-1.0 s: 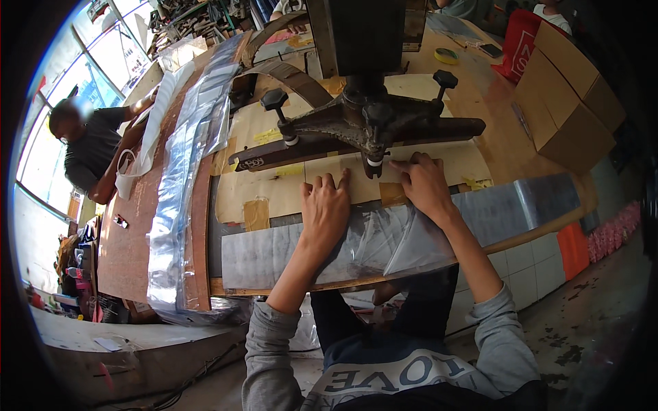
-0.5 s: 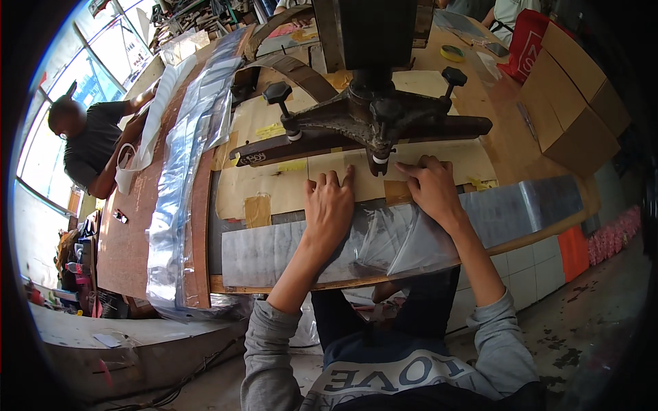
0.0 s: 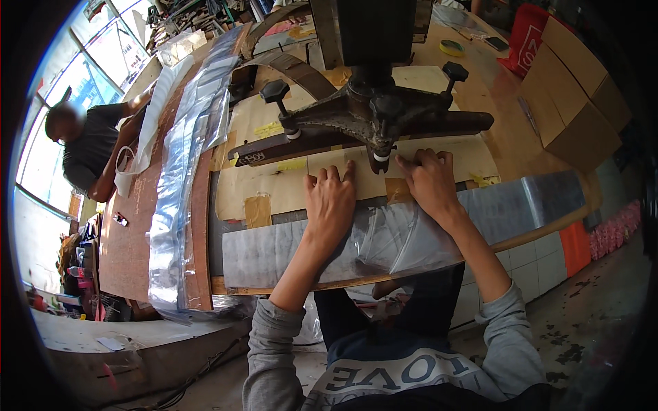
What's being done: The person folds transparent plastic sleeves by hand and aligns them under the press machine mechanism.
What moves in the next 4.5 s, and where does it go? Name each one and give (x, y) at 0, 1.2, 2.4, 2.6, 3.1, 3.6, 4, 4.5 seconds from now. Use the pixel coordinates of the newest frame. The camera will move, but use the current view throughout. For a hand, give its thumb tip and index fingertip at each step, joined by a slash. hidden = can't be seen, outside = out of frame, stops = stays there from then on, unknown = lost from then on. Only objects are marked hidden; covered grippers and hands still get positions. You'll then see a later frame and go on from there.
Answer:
right hand: (407, 167)/(402, 159) (408, 168)/(402, 157) (410, 171)/(406, 155) (412, 169)/(403, 152) (410, 168)/(402, 152) (413, 173)/(405, 155) (411, 169)/(405, 154) (398, 190)/(404, 170)

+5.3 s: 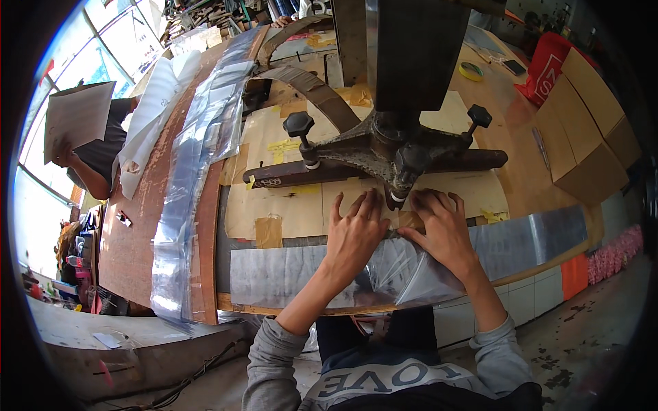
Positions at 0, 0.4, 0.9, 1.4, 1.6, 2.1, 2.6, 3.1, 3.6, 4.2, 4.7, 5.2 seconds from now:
left hand: (384, 222)/(378, 196) (383, 221)/(376, 196) (383, 221)/(378, 196) (382, 220)/(377, 196) (381, 217)/(374, 194) (379, 217)/(375, 191) (378, 214)/(374, 190) (378, 213)/(374, 191) (374, 212)/(373, 190) (370, 213)/(373, 184) (369, 212)/(373, 184) (372, 244)/(368, 215)
right hand: (401, 233)/(416, 201) (402, 231)/(415, 199) (402, 231)/(415, 200) (403, 229)/(414, 198) (403, 227)/(412, 194) (403, 225)/(413, 194) (403, 222)/(412, 190) (402, 221)/(412, 188) (403, 220)/(412, 188) (404, 218)/(413, 187) (403, 216)/(413, 186) (412, 235)/(421, 206)

